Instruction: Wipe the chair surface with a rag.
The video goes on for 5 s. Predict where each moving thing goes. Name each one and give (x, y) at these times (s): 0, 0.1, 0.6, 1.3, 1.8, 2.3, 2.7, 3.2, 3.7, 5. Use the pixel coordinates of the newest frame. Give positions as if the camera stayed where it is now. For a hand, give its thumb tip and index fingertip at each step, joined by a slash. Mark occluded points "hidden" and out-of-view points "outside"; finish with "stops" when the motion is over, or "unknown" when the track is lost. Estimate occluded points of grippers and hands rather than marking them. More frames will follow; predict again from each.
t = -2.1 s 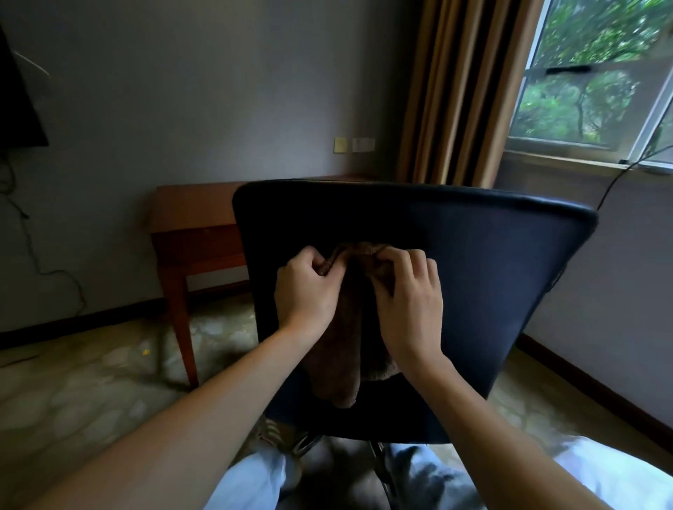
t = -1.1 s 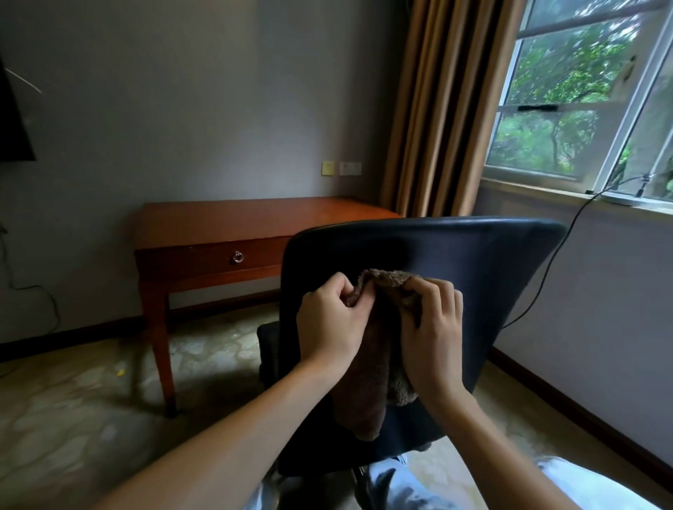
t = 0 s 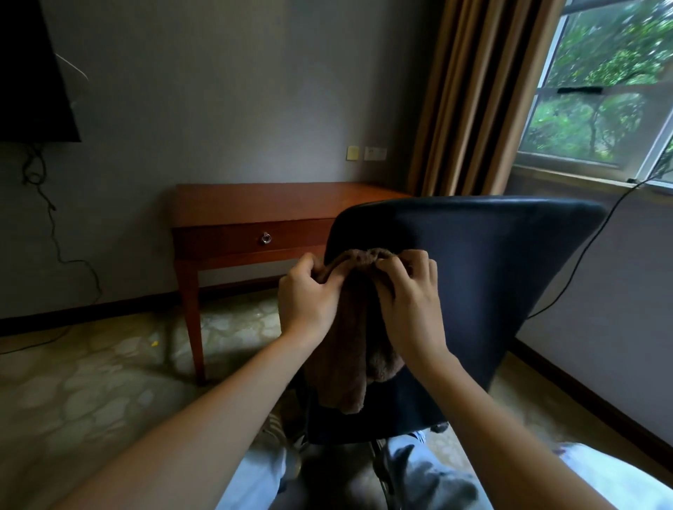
brown rag: (353, 326) (353, 336) (339, 381) (358, 423) (393, 390) (376, 430) (361, 463) (330, 475) (309, 442) (302, 394)
black office chair: (436, 315) (437, 314) (428, 300) (411, 283) (408, 286) (404, 290) (398, 293) (405, 302) (398, 302) (386, 307)
left hand: (347, 260)/(324, 283) (344, 274)/(322, 296) (332, 330)/(316, 352) (355, 381)/(337, 397) (381, 346)/(372, 367) (365, 388)/(359, 406) (356, 431)/(345, 451) (338, 459)/(324, 465) (297, 423)/(278, 419) (286, 375)/(289, 360)
right hand: (381, 278)/(380, 266) (379, 291)/(377, 281) (367, 346)/(362, 336) (377, 393)/(374, 377) (407, 357)/(408, 340) (388, 398)/(386, 380) (373, 432)/(370, 421) (343, 443)/(343, 433) (320, 406)/(322, 400) (316, 379)/(319, 365)

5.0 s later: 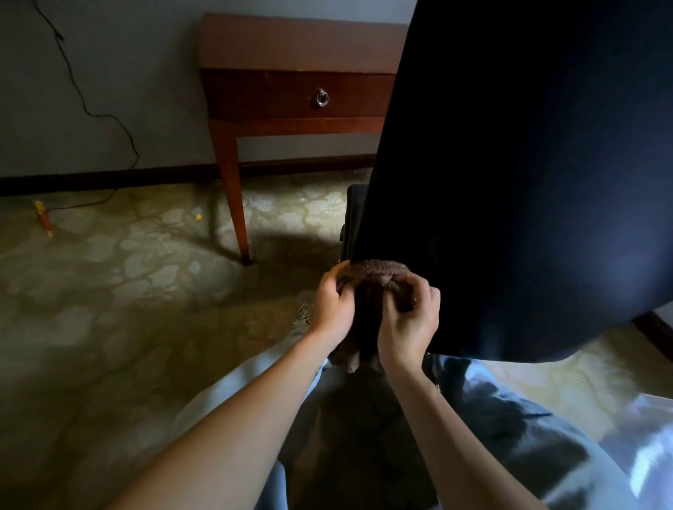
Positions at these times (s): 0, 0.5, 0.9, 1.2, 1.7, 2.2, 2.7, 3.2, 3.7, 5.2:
brown rag: (369, 307) (363, 324) (373, 346) (376, 355) (386, 378) (399, 394) (401, 407) (420, 416) (411, 413) outside
black office chair: (510, 210) (495, 226) (502, 231) (500, 237) (491, 261) (494, 265) (513, 258) (521, 245) stops
left hand: (349, 280)/(353, 263) (345, 300)/(346, 278) (362, 328)/(355, 306) (363, 335)/(357, 311) (381, 353)/(376, 330) (387, 365)/(393, 350) (392, 380)/(371, 358) (397, 365)/(382, 351) (409, 326)/(384, 305) outside
right hand: (391, 293)/(398, 278) (384, 310)/(393, 301) (395, 335)/(402, 329) (398, 347)/(405, 342) (403, 365)/(411, 366) (403, 380)/(408, 388) (418, 388)/(427, 387) (450, 394)/(457, 391) (486, 360)/(500, 340) outside

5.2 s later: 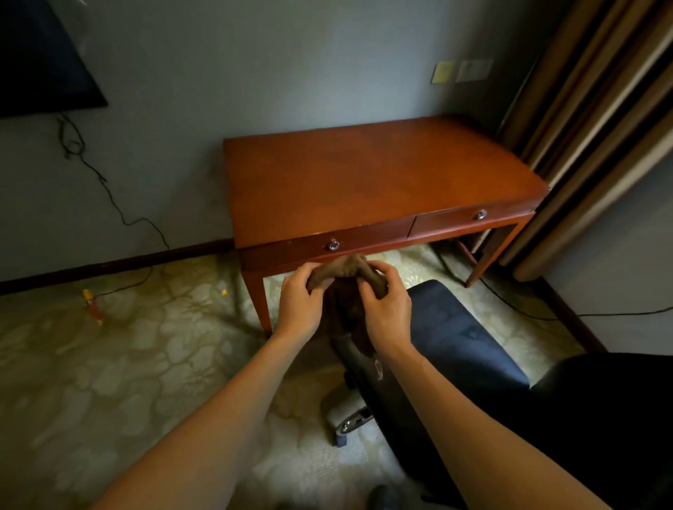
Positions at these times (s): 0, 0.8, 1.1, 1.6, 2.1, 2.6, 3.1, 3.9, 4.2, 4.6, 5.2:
brown rag: (346, 300) (268, 291) (262, 268) (266, 209) (213, 174) (163, 139) (157, 121) (160, 96) (147, 83) (140, 92) (134, 92)
left hand: (329, 276)/(331, 271) (252, 255)/(253, 228) (242, 210)/(245, 171) (247, 168)/(246, 174) (205, 140)/(213, 123) (162, 124)/(157, 121) (167, 109)/(166, 99) (141, 72)/(137, 60) (131, 57)/(125, 49) (128, 60)/(121, 60) (133, 48)/(145, 78)
right hand: (363, 279)/(365, 263) (264, 237)/(264, 191) (257, 217)/(235, 157) (264, 182)/(264, 129) (215, 144)/(210, 133) (173, 116)/(163, 98) (180, 94)/(165, 79) (185, 85)/(191, 78) (164, 70)/(183, 71) (150, 71)/(173, 79) (153, 64)/(157, 70)

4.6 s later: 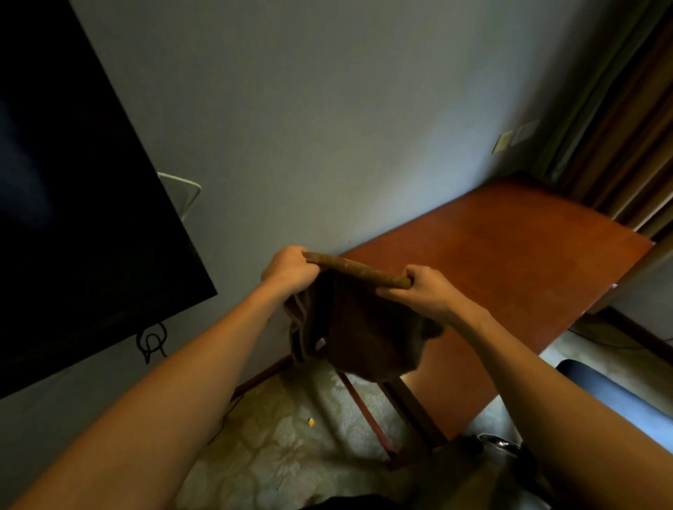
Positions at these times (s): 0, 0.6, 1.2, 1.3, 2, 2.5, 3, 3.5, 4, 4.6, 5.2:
brown rag: (361, 315) (353, 318) (362, 313) (364, 313) (372, 338) (378, 339) (372, 312) (368, 312) (380, 293) (372, 286) (351, 291)
left hand: (315, 268)/(310, 272) (345, 264)/(342, 285) (358, 279)/(370, 291) (355, 280)/(370, 294) (358, 299)/(371, 304) (346, 340)/(351, 315) (336, 313)/(342, 313) (351, 280)/(368, 282) (385, 269)/(402, 263) (365, 263)/(354, 265) (345, 274)/(337, 265)
right hand: (378, 290)/(403, 290) (372, 276)/(372, 280) (369, 286)/(359, 282) (371, 287)/(362, 279) (384, 314)/(370, 286) (397, 296)/(383, 282) (417, 286)/(405, 275) (398, 304)/(396, 306) (402, 297)/(401, 291) (393, 276)/(392, 280) (372, 291)/(367, 297)

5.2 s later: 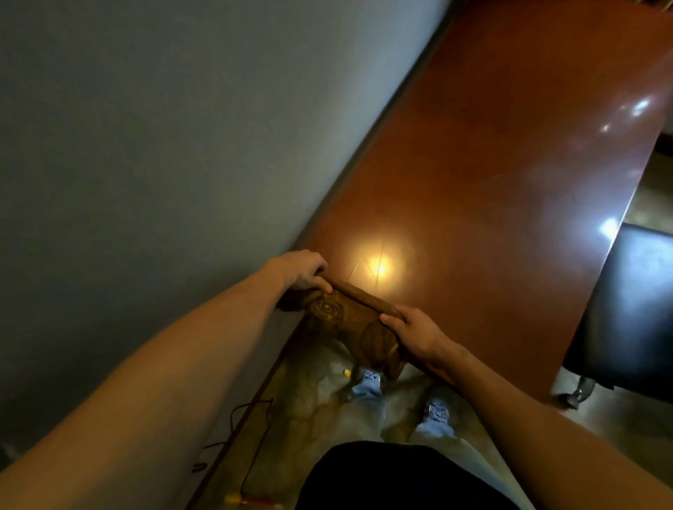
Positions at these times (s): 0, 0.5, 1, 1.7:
brown rag: (352, 321) (365, 291) (361, 288) (362, 280)
left hand: (331, 292)/(314, 282) (345, 263)/(345, 247) (340, 293)/(346, 255) (348, 284)/(352, 248)
right hand: (382, 314)/(377, 322) (408, 291)/(406, 275) (364, 332)/(380, 284) (372, 320)/(384, 274)

